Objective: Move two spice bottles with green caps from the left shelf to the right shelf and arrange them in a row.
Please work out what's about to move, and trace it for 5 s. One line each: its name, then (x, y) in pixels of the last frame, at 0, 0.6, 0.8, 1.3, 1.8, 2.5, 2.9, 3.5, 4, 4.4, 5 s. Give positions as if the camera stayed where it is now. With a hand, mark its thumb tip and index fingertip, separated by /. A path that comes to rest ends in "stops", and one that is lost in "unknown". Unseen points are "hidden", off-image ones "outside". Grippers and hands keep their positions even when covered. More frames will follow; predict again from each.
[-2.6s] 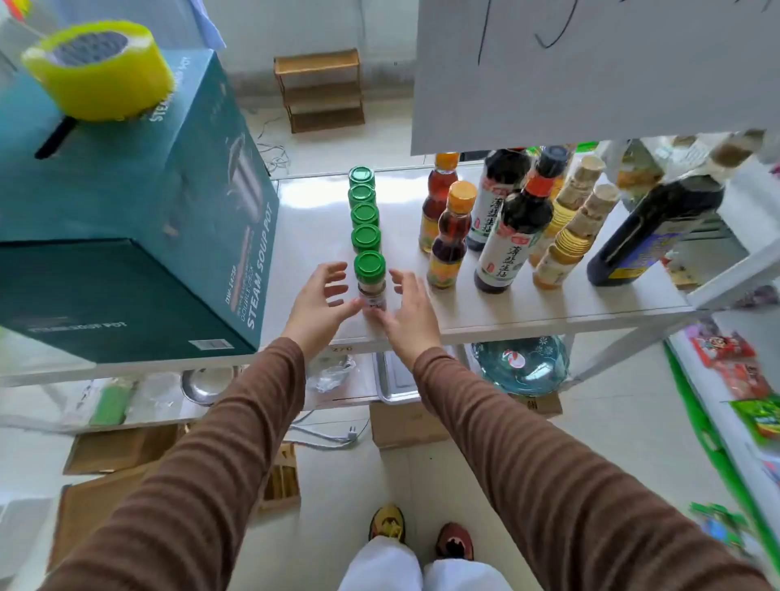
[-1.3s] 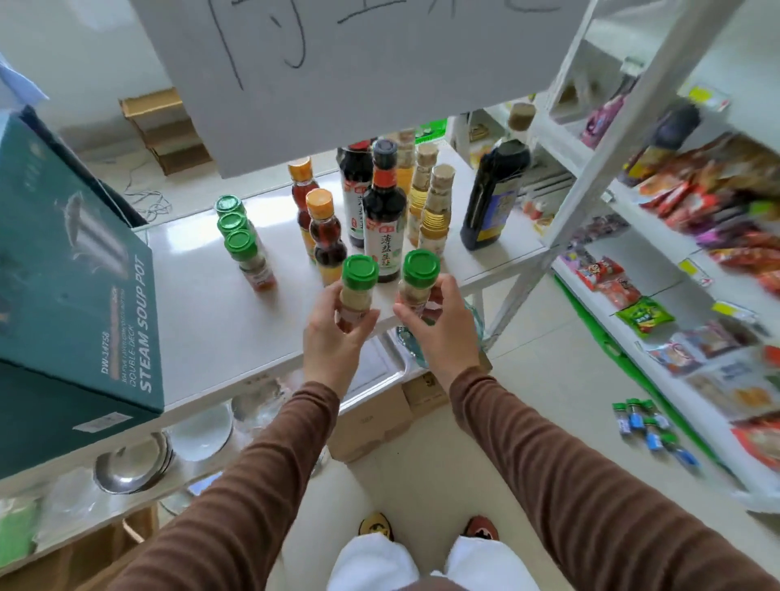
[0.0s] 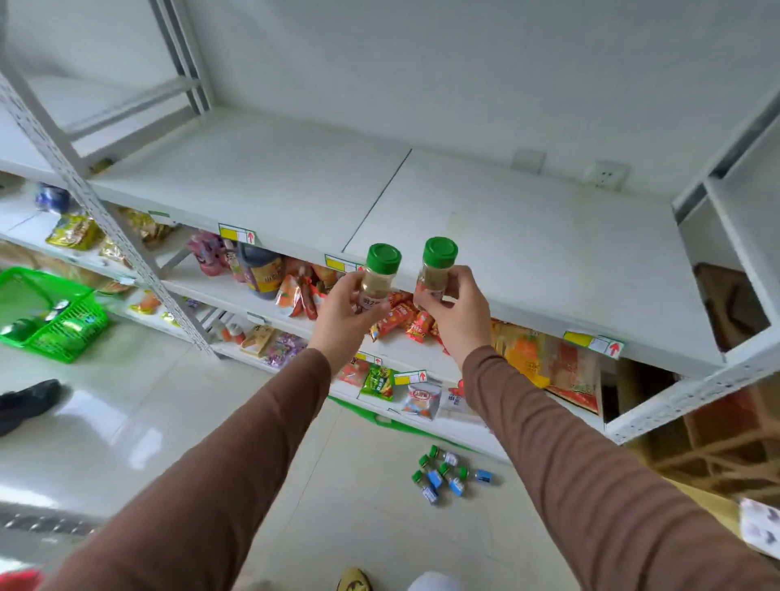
green-capped spice bottle: (435, 269) (440, 194) (435, 186) (431, 179) (430, 160) stops
green-capped spice bottle: (378, 277) (411, 210) (414, 202) (415, 195) (415, 195) (416, 193) (424, 178) stops
left hand: (389, 306)/(379, 281) (418, 231)/(411, 219) (420, 220)/(414, 211) (422, 214)/(416, 200) (419, 216)/(415, 198) (417, 215)/(416, 193) (423, 198)/(422, 186) (424, 193)/(420, 182) (401, 239)/(395, 223) (379, 352)/(367, 320) outside
right hand: (415, 292)/(437, 282) (429, 214)/(442, 207) (425, 207)/(434, 197) (422, 200)/(431, 191) (422, 181)/(435, 166) (428, 212)/(418, 202) (433, 197)/(429, 194) (431, 189)/(426, 185) (426, 238)/(428, 223) (399, 344)/(400, 311) outside

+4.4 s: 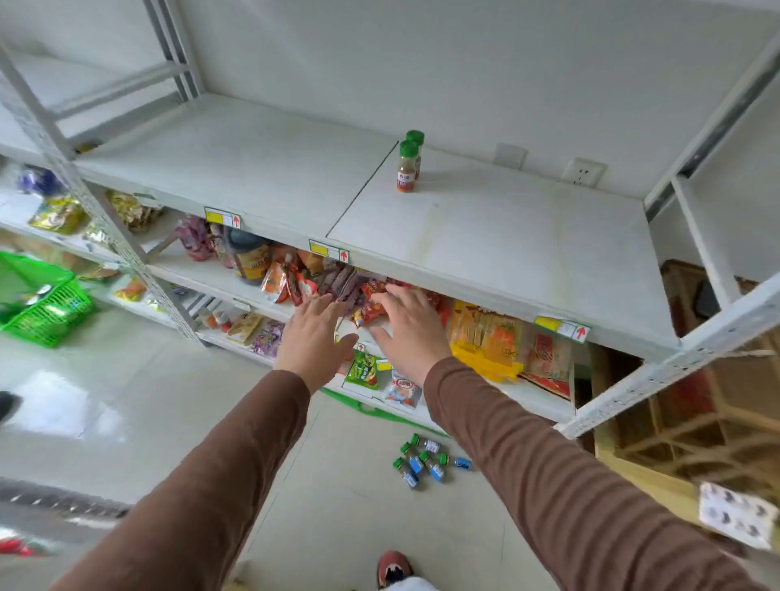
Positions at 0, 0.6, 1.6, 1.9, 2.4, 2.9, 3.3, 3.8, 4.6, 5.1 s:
green-capped spice bottle: hidden hidden hidden hidden hidden hidden hidden outside (395, 256) (406, 200)
green-capped spice bottle: hidden hidden hidden hidden hidden hidden hidden outside (344, 271) (381, 209)
left hand: (355, 334)/(344, 304) outside unknown
right hand: (374, 326)/(376, 295) outside unknown

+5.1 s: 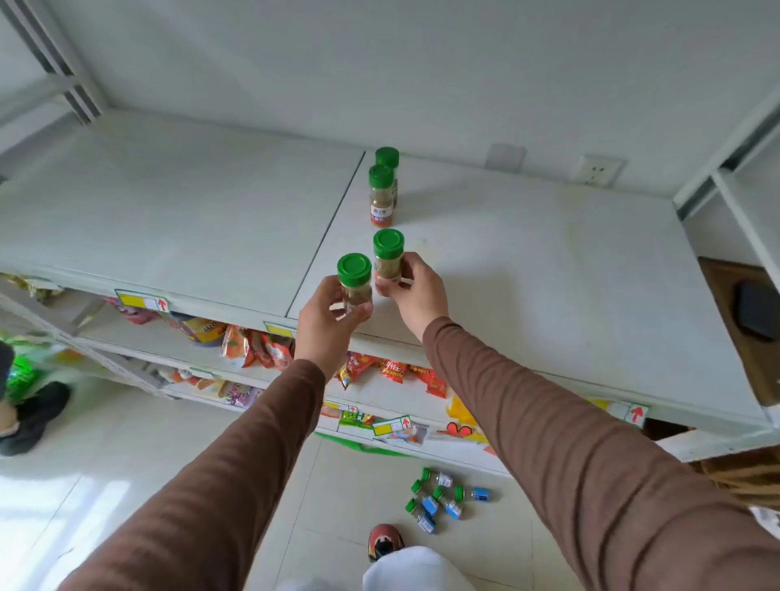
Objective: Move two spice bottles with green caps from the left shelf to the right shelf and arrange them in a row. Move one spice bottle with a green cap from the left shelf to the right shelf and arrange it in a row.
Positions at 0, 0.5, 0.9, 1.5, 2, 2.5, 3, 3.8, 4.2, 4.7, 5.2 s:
green-capped spice bottle: (388, 258) (378, 232) (375, 221) (378, 203) stops
green-capped spice bottle: (356, 283) (359, 259) (359, 259) (360, 259) (360, 262) (370, 231) stops
left hand: (369, 308)/(357, 288) (368, 287)/(359, 267) (368, 285)/(359, 265) (366, 287)/(351, 255) (359, 308)/(350, 267) (371, 278)/(372, 243) (369, 279)/(349, 244) outside/(286, 531) outside unknown
right hand: (378, 286)/(391, 271) (369, 264)/(384, 237) (368, 246)/(380, 234) (378, 240)/(396, 224) (373, 295)/(375, 276) (380, 261)/(367, 250) (379, 257)/(376, 243) outside/(327, 519) outside unknown

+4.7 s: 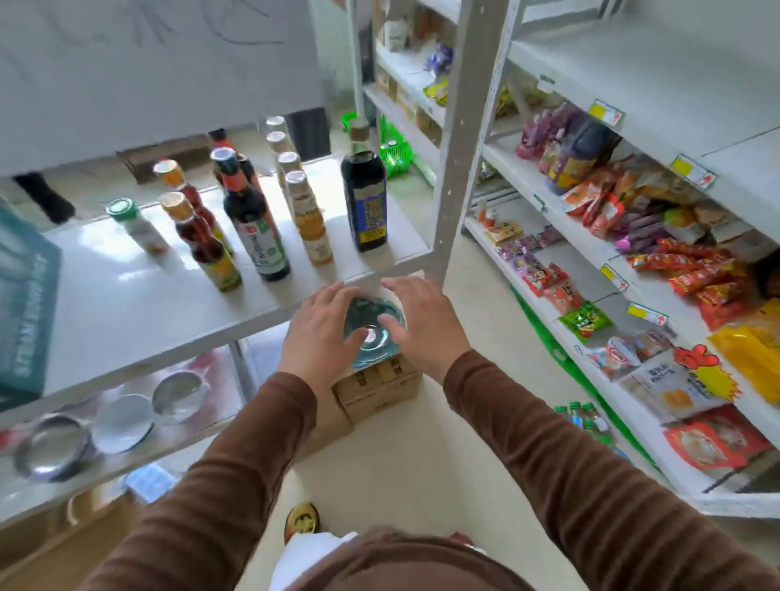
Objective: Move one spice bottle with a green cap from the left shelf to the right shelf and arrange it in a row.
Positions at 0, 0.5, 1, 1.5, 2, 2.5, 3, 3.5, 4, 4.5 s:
green-capped spice bottle: (138, 227) (138, 227) (138, 227) (126, 237) (222, 285) (514, 303) (717, 261) outside outside outside
left hand: (365, 328)/(357, 289) (144, 317)/(135, 281) (105, 307)/(86, 277) (90, 314)/(74, 293) (196, 325)/(191, 293) (473, 330)/(484, 299) (653, 279)/(666, 253) (735, 192)/(742, 178) (755, 175)/(763, 150) (758, 184)/(764, 148)
right hand: (383, 315)/(385, 281) (153, 302)/(159, 269) (109, 248)/(149, 223) (104, 253)/(117, 242) (191, 300)/(210, 283) (491, 310)/(511, 297) (702, 263)/(720, 255) (779, 185)/outside outside outside

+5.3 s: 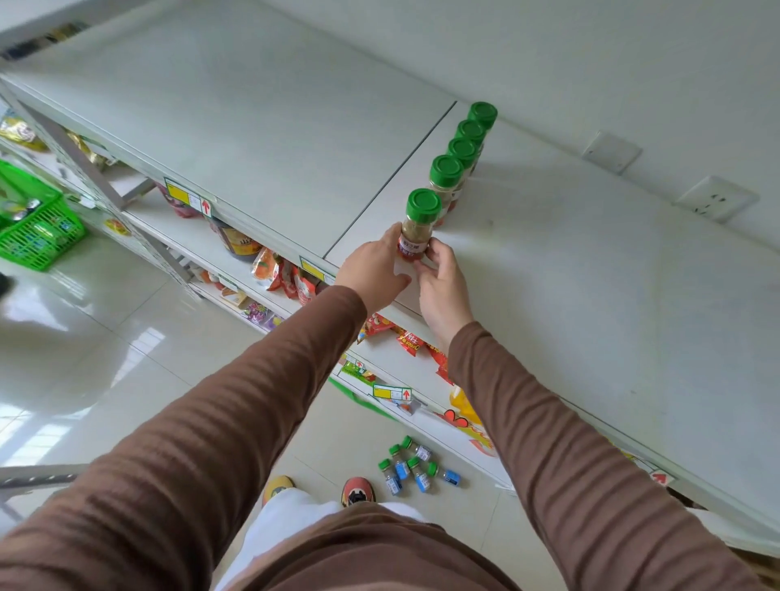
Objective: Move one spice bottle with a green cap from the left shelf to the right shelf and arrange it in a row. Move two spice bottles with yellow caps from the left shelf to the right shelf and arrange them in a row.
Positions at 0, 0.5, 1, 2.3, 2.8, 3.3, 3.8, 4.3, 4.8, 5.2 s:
left hand: (404, 276)/(399, 223) (409, 261)/(411, 210) (377, 303)/(366, 242) outside unknown
right hand: (424, 268)/(423, 242) (430, 259)/(433, 233) (406, 294)/(414, 258) outside unknown

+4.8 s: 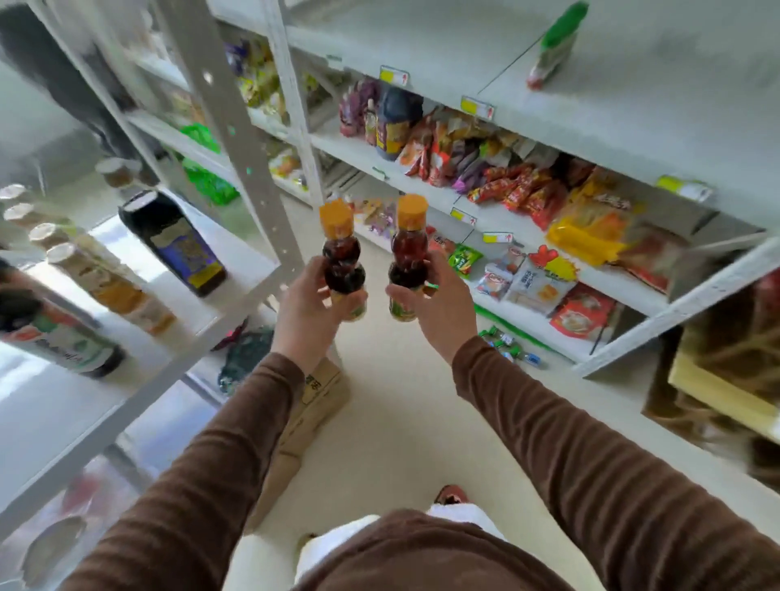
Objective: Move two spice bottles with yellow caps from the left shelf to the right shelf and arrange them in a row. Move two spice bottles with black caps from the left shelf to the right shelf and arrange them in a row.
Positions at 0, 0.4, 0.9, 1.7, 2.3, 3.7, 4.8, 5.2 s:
yellow-capped dark sauce bottle: (408, 258) (573, 191) (632, 84) (620, 42) (611, 53) (613, 26) stops
yellow-capped dark sauce bottle: (344, 262) (502, 201) (560, 100) (583, 61) (582, 62) (578, 66) (604, 29) (609, 24)
left hand: (365, 295)/(348, 268) (515, 236)/(504, 210) (570, 127)/(559, 112) (590, 79)/(578, 67) (586, 93)/(573, 71) (582, 100)/(558, 82) (582, 98)/(565, 78) (544, 134)/(535, 116)
right hand: (386, 286)/(404, 254) (542, 213)/(564, 195) (599, 107)/(624, 104) (596, 67)/(612, 59) (585, 97)/(604, 84) (586, 97)/(584, 95) (588, 81)/(586, 82) (559, 125)/(560, 116)

